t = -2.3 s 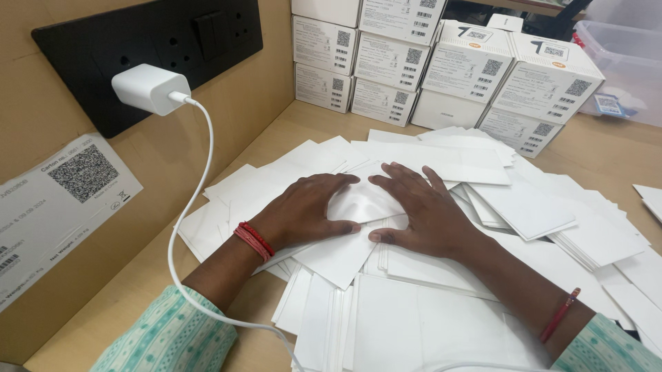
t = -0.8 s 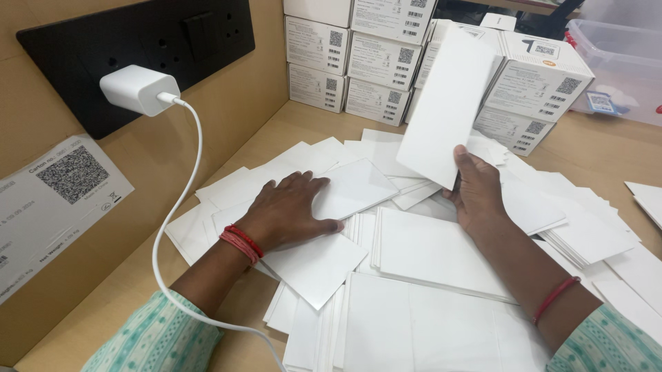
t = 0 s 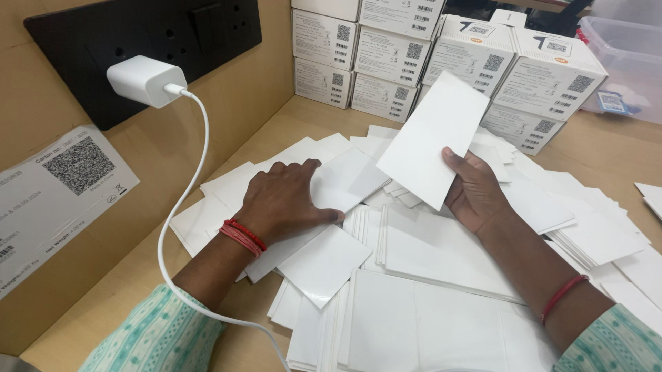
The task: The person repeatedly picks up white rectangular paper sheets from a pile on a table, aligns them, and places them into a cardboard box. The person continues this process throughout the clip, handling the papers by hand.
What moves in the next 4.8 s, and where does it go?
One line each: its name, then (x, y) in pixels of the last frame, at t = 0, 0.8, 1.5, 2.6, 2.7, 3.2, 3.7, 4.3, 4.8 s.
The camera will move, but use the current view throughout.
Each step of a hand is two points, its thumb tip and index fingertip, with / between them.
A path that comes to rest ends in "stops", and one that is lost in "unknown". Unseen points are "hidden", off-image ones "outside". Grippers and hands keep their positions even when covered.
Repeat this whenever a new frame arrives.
stack of white paper sheets: (434, 139) (416, 153) (392, 171) (405, 157) (404, 158) (404, 156) (398, 165) (382, 176) (405, 157)
white paper sheet: (316, 205) (301, 188) (378, 212) hidden hidden hidden hidden hidden hidden
white paper sheet: hidden hidden (286, 203) (309, 191) (308, 190) (298, 165) (307, 129) (379, 169) hidden
white paper sheet: hidden hidden hidden hidden hidden (283, 212) (283, 212) (283, 212) (289, 187)
left hand: (337, 223)/(312, 168) (326, 200)/(307, 148) (355, 188)/(332, 163) (336, 213)/(318, 173) (335, 205)/(315, 174) (310, 165)/(298, 165) (277, 122)/(285, 122) (364, 191)/(337, 161) (329, 214)/(298, 159)
right hand: (445, 150)/(433, 148) (433, 157)/(424, 154) (398, 177)/(385, 178) (421, 160)/(410, 161) (421, 161)/(408, 160) (421, 160)/(411, 159) (417, 164)/(403, 166) (403, 181)/(390, 180) (423, 158)/(413, 159)

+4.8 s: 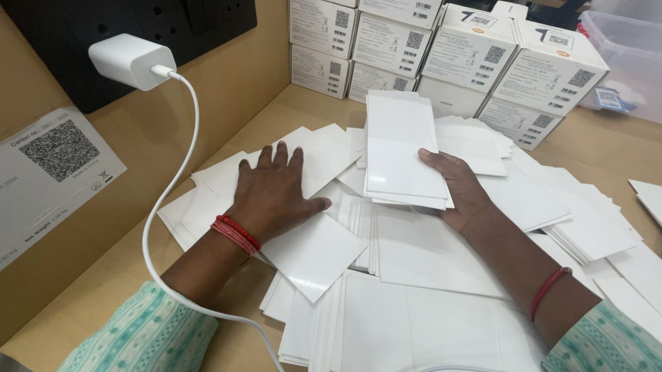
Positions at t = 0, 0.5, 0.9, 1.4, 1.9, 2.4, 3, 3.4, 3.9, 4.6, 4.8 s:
stack of white paper sheets: (403, 150) (399, 153) (395, 154) (382, 164) (391, 156) (391, 157) (389, 159) (390, 167) (384, 133) (376, 112) (363, 119)
white paper sheet: (284, 178) (286, 170) (320, 148) (376, 154) hidden hidden hidden hidden hidden hidden hidden
white paper sheet: hidden hidden hidden (246, 189) (250, 180) (257, 180) (282, 153) (374, 81) (318, 136) (337, 131) hidden
left hand: (325, 207)/(294, 150) (293, 154)/(278, 165) (284, 115)/(297, 123) (354, 172)/(337, 150) (303, 189)/(265, 140) (300, 191)/(275, 149) (301, 149)/(299, 144) (315, 115)/(316, 111) (306, 149)/(310, 141) (329, 144)/(335, 142) (351, 161)/(340, 147)
right hand: (423, 152)/(412, 153) (418, 153)/(404, 155) (409, 157)/(393, 161) (403, 168)/(391, 172) (413, 159)/(397, 162) (412, 157)/(395, 163) (410, 159)/(394, 163) (406, 163)/(393, 159) (407, 161)/(392, 159) (410, 149)/(392, 144) (397, 153)/(379, 145)

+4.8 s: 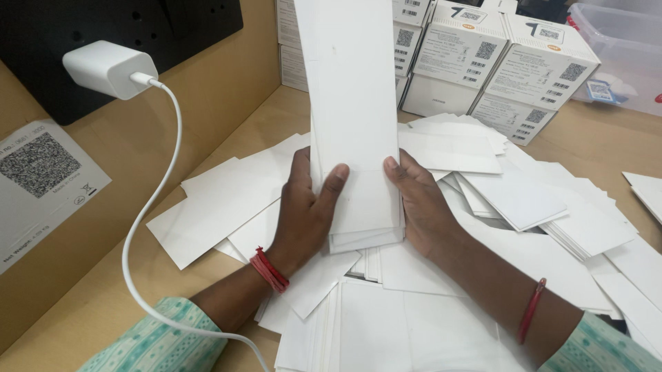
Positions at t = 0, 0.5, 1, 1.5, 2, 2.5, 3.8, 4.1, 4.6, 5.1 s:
stack of white paper sheets: (355, 124) (433, 95) (416, 106) (423, 106) (424, 104) (424, 114) (412, 133) (391, 165) (449, 115) (403, 120)
glossy white paper sheet: (290, 258) (290, 258) (277, 261) (278, 248) (300, 200) (324, 181) (317, 105) (399, 179) hidden hidden
white paper sheet: (230, 204) (230, 204) (230, 204) (236, 187) (232, 131) (252, 147) stops
white paper sheet: hidden hidden hidden (232, 195) (233, 139) (252, 154) stops
left hand: (343, 168)/(332, 153) (350, 229)/(343, 210) (300, 285)/(322, 235) (336, 241)/(327, 220) (344, 175)/(321, 157) (333, 203)/(345, 182) (330, 167)/(315, 138) (376, 209)/(353, 164) (371, 228)/(364, 170) (380, 235)/(364, 196)
right hand: (390, 158)/(372, 149) (450, 126)/(441, 104) (400, 187)/(402, 152) (403, 179)/(403, 153) (402, 179)/(404, 152) (407, 174)/(411, 149) (413, 161)/(411, 154) (407, 164)/(399, 162) (445, 134)/(441, 127) (402, 172)/(399, 158)

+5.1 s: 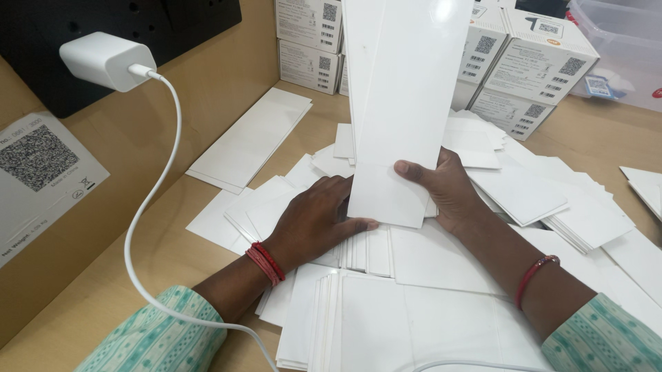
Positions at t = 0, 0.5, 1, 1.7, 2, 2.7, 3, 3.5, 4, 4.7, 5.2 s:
stack of white paper sheets: (401, 112) (422, 136) (412, 139) (406, 142) (407, 142) (405, 142) (387, 113) (404, 105) (415, 102) (548, 125) outside
white paper sheet: (251, 137) (253, 138) (260, 138) (289, 133) (303, 88) (403, 148) (387, 110) hidden hidden hidden hidden
left hand: (378, 226)/(362, 188) (264, 173)/(236, 153) (267, 172)/(247, 170) (257, 151)/(248, 129) (261, 123)/(256, 113) (386, 230)/(361, 175) (376, 220)/(360, 183) (361, 218)/(332, 146) (367, 217)/(342, 147) (474, 230)/(457, 215) (595, 360)/(570, 332)
right hand: (400, 164)/(397, 150) (411, 153)/(413, 148) (406, 156)/(405, 153) (405, 158)/(405, 156) (407, 154)/(405, 156) (411, 151)/(405, 151) (403, 159)/(398, 149) (389, 197)/(389, 151) (391, 190)/(389, 147) (516, 243)/(520, 223) outside/(600, 343)

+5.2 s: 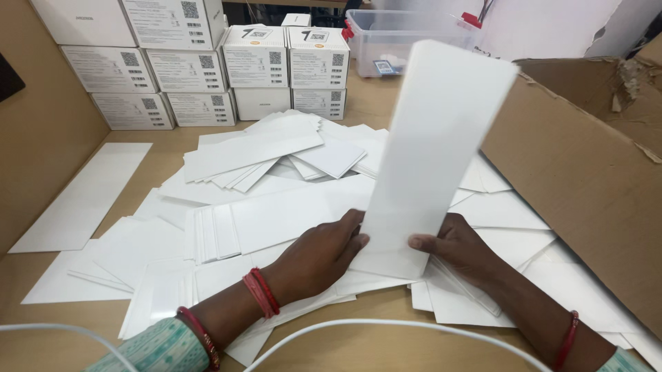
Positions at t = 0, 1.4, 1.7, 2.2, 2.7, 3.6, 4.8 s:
stack of white paper sheets: (429, 163) outside outside outside hidden hidden hidden
white paper sheet: (86, 194) (86, 194) (86, 194) (86, 194) (86, 194) (86, 194) (109, 180)
left hand: (366, 238)/(359, 229) outside outside outside (523, 271)/(528, 223) (168, 169)/(148, 162) (156, 182)/(126, 186)
right hand: (412, 241)/(404, 234) outside outside outside (563, 186)/(576, 150) (267, 171)/(270, 140) (268, 162)/(279, 159)

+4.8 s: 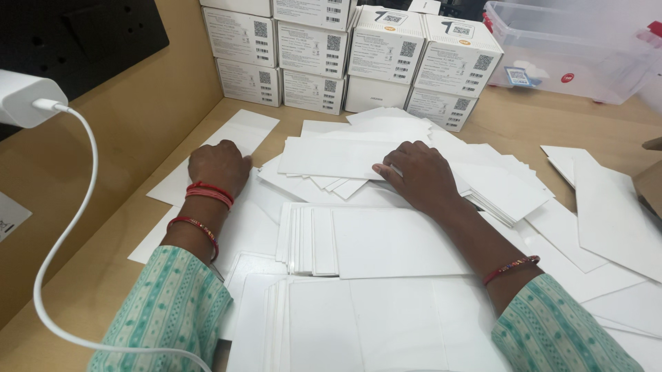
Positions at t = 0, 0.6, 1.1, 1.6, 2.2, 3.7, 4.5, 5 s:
white paper sheet: (215, 155) (219, 157) (197, 149) (196, 151) (201, 151) (216, 143) (201, 144) (200, 148)
left hand: (251, 161)/(222, 158) (248, 170)/(205, 152) (201, 155)/(198, 145) (214, 165)/(213, 148) (182, 152)/(172, 142) (231, 133)/(219, 130) (210, 182)/(209, 154) (183, 154)/(188, 142)
right hand: (378, 169)/(389, 167) (377, 170)/(389, 167) (376, 170)/(386, 166) (376, 169)/(386, 166) (372, 165)/(382, 162) (221, 190)/(234, 144) (239, 145)/(245, 136) (225, 142)/(235, 135)

